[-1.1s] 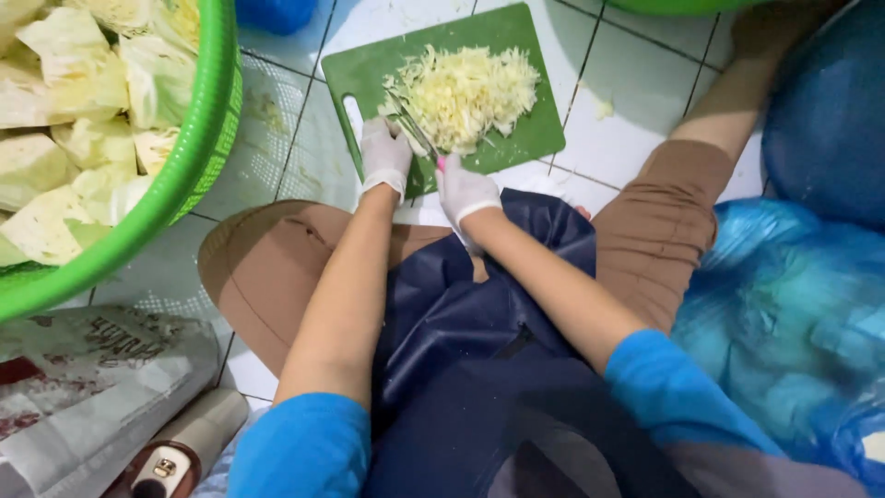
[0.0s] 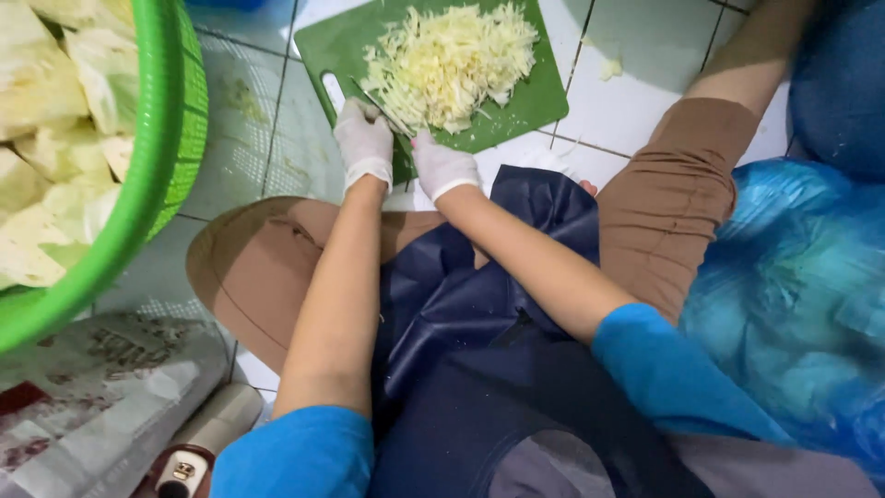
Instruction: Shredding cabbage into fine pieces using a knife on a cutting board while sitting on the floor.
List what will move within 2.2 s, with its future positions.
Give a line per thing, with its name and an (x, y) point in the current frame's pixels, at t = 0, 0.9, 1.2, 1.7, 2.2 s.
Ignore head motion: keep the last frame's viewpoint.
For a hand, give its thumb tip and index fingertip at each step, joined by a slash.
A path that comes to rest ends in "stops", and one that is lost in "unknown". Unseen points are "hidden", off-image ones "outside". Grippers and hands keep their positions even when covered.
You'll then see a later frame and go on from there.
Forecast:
pink-handled knife: (398, 126) (410, 139) (469, 123) (610, 116) (666, 109)
green cutting board: (433, 77) (433, 77) (452, 76) (444, 73) (447, 127)
pile of shredded cabbage: (449, 64) (449, 64) (449, 64) (445, 53) (436, 90)
left hand: (380, 115)/(376, 115) (372, 113)/(371, 121) (361, 134)/(347, 132) (366, 135)/(348, 125) (340, 214)/(309, 169)
right hand: (421, 148)/(431, 147) (427, 161)/(438, 162) (484, 151)/(494, 157) (604, 141)/(597, 138) (649, 133)/(632, 135)

